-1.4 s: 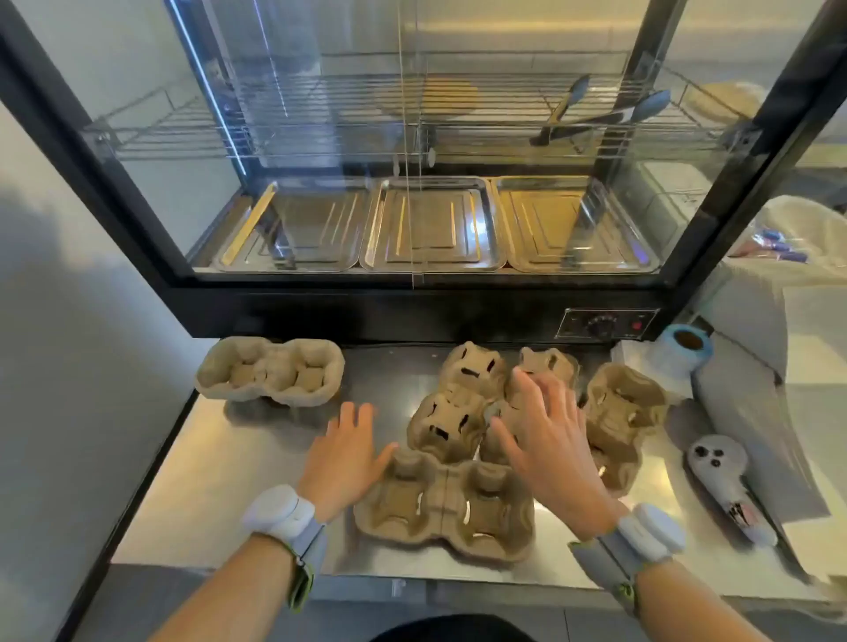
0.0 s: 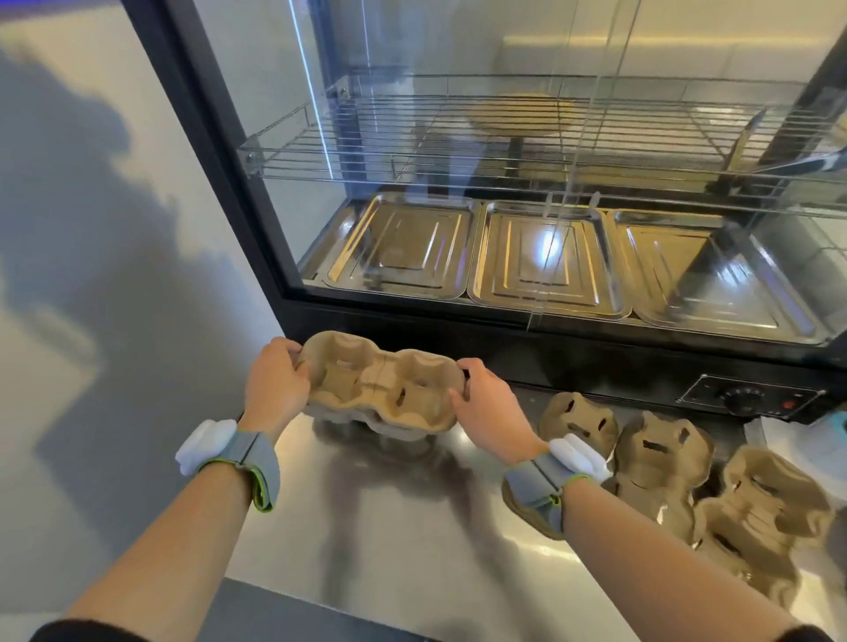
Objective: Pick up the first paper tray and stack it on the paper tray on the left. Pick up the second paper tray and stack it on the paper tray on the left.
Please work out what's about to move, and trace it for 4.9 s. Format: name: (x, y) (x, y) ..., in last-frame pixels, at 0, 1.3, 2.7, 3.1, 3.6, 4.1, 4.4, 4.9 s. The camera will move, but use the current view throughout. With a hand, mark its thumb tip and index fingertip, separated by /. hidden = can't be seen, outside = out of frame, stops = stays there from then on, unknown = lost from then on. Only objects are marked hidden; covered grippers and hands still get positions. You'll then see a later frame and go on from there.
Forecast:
brown paper cup tray: (381, 384) (371, 403) (371, 403) (371, 403) (371, 403) (371, 403) (371, 403) hidden
brown paper cup tray: (569, 443) (557, 463) (543, 430) (537, 428) (468, 360) (385, 374) (373, 384) (369, 396)
left hand: (308, 360)/(299, 350) (446, 369)/(444, 355) (530, 434)/(523, 425) (491, 424)/(516, 430) (387, 352)/(407, 352) (304, 353)/(316, 353) (298, 372)/(304, 365) (290, 399)/(302, 387)
right hand: (449, 385)/(456, 359) (581, 414)/(576, 394) (622, 438)/(621, 388) (599, 389)/(596, 380) (544, 382)/(535, 377) (459, 389)/(457, 383) (440, 396)/(447, 369) (437, 404)/(431, 391)

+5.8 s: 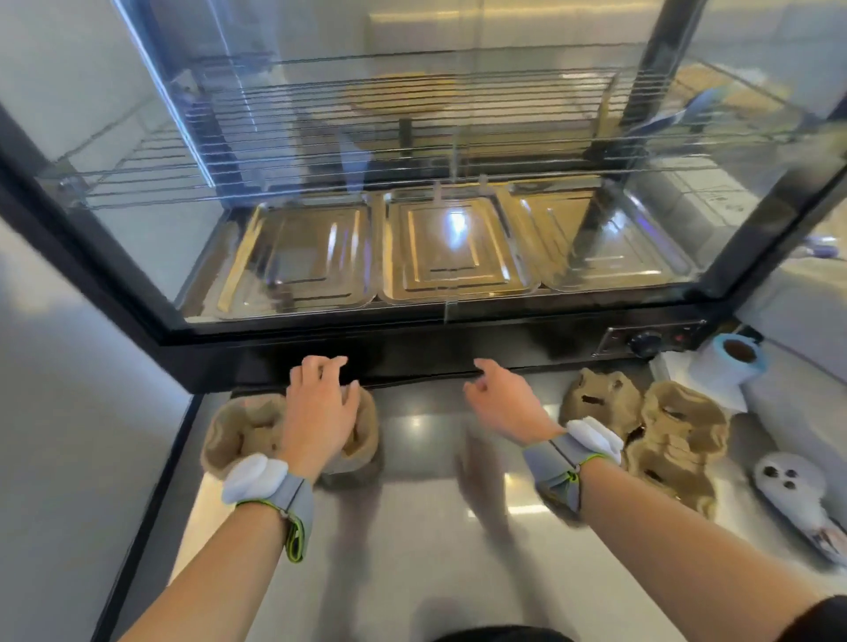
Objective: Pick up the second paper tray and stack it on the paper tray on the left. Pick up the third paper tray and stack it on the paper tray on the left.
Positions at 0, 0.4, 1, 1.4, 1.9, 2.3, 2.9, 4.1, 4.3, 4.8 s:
brown paper cup tray: (592, 426) (592, 438) (605, 428) (572, 429) (562, 411) (537, 412) (503, 401) (287, 416) (282, 429) (294, 441)
left hand: (354, 382)/(342, 357) (511, 401)/(498, 370) (621, 514)/(597, 414) (552, 472)/(553, 435) (556, 444)/(552, 419) (510, 444)/(514, 429) (413, 393)/(420, 389) (201, 428)/(189, 406) (211, 449)/(198, 427) (325, 402)/(318, 377)
right hand: (467, 383)/(475, 359) (597, 392)/(603, 372) (620, 420)/(625, 418) (604, 413)/(614, 405) (590, 396)/(602, 388) (571, 406)/(582, 394) (563, 408)/(568, 404) (364, 397)/(368, 379) (355, 411)/(362, 393) (412, 403)/(419, 377)

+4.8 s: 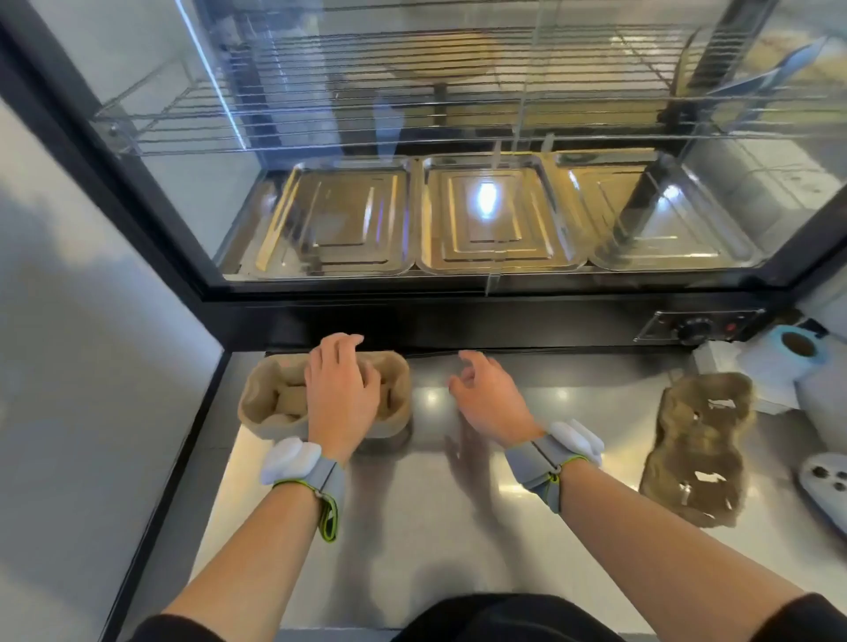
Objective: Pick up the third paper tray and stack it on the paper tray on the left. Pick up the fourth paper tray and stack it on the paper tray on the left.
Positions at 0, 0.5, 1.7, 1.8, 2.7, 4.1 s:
brown paper cup tray: (699, 446) (699, 446) (601, 434) (583, 421) (363, 363) (332, 392)
left hand: (367, 367)/(360, 341) (552, 370)/(550, 347) (545, 404)/(550, 392) (532, 388)/(526, 379) (270, 344)/(272, 325) (273, 366)/(269, 349)
right hand: (453, 375)/(460, 350) (627, 403)/(631, 372) (681, 413)/(683, 415) (667, 407)/(661, 409) (446, 356)/(444, 337) (427, 361)/(437, 358)

